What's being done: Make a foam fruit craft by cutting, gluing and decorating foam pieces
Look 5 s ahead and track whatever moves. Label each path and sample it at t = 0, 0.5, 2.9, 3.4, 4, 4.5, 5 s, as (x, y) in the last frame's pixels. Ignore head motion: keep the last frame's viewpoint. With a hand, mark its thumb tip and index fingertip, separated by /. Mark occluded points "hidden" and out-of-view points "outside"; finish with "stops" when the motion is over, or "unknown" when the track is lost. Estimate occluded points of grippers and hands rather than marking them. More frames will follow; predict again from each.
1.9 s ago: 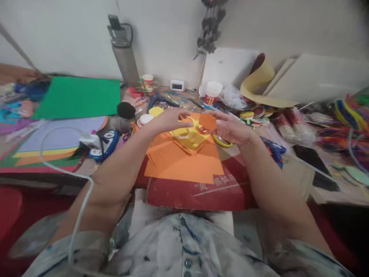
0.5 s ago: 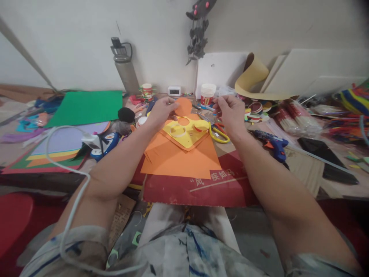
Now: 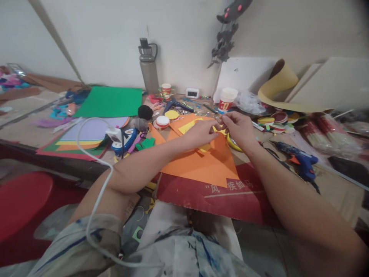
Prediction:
wide green foam piece: hidden hidden hidden hidden hidden (206, 111) (226, 119)
left hand: (216, 134)/(220, 133) (239, 180)/(230, 180) unknown
right hand: (220, 116)/(220, 120) (219, 111)/(217, 113) (149, 144)/(153, 140) (149, 138)/(149, 135) (150, 142)/(148, 137) (200, 118)/(205, 115) (218, 121)/(225, 122)

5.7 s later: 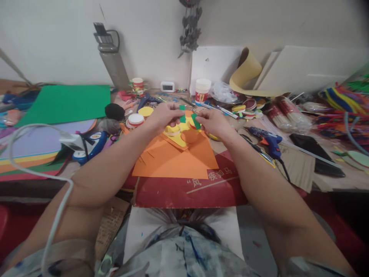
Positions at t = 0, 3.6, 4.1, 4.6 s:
yellow-handled scissors: (213, 136) (200, 116) (203, 114) (203, 114)
wide green foam piece: (182, 115) (168, 91) (177, 96) (181, 99)
narrow green foam strip: (196, 121) (190, 135) stops
left hand: (192, 115)/(181, 115) (180, 94)/(172, 94) (179, 103)/(179, 99) (181, 106)/(182, 103)

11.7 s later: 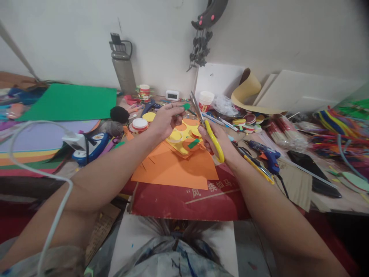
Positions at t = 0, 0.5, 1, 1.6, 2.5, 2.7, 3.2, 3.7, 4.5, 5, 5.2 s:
left hand: (187, 109)/(183, 109) (188, 108)/(183, 107) (188, 112)/(184, 112) (186, 112)/(182, 111) (194, 108)/(185, 111) (194, 108)/(185, 112) (194, 108)/(185, 112) (194, 109)/(183, 113) (192, 108)/(185, 113) (188, 111)/(187, 114) (189, 110)/(186, 113)

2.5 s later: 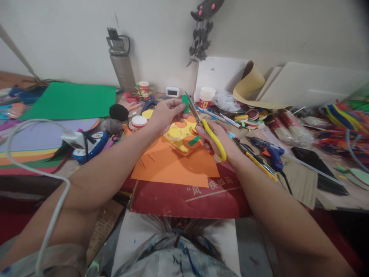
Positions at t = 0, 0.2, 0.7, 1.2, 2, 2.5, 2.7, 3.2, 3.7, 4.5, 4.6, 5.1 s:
yellow-handled scissors: (204, 124) (204, 124) (203, 125) (203, 124) (201, 125) (201, 127) (201, 126) (203, 127) (216, 116) (220, 111) (217, 114) (202, 124)
wide green foam piece: (185, 104) (186, 105) (186, 105) (185, 106) (186, 105) (186, 105) (186, 106) (185, 106) (190, 111) (200, 123) (194, 115) (188, 107)
left hand: (193, 104)/(184, 107) (193, 104)/(184, 108) (194, 104)/(184, 109) (194, 105)/(183, 109) (191, 104)/(184, 109) (187, 107)/(186, 110) (188, 106)/(186, 109) (190, 105)/(184, 109) (190, 120)/(187, 120) (202, 126)/(198, 124) (197, 118)/(191, 117) (193, 108)/(184, 108)
right hand: (191, 126)/(201, 132) (191, 127)/(201, 133) (193, 127)/(199, 132) (191, 127)/(199, 134) (191, 128)/(198, 134) (191, 129)/(198, 136) (191, 129)/(199, 137) (188, 127)/(199, 136) (204, 114)/(208, 121) (201, 115)/(201, 112) (204, 114)/(203, 114) (192, 127)/(200, 134)

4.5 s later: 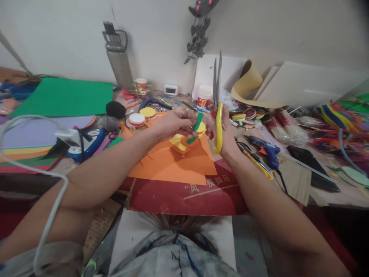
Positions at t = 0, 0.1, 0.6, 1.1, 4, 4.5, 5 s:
yellow-handled scissors: (218, 109) (215, 112) (201, 122) stops
wide green foam piece: (198, 122) (193, 114) (186, 105) stops
left hand: (200, 124)/(196, 122) (195, 116)/(190, 115) (191, 106)/(182, 106) (192, 106)/(184, 106) (192, 109)/(186, 107) (192, 102)/(183, 107) (192, 103)/(185, 107)
right hand: (199, 114)/(199, 110) (203, 112)/(202, 112) (190, 125)/(198, 132) stops

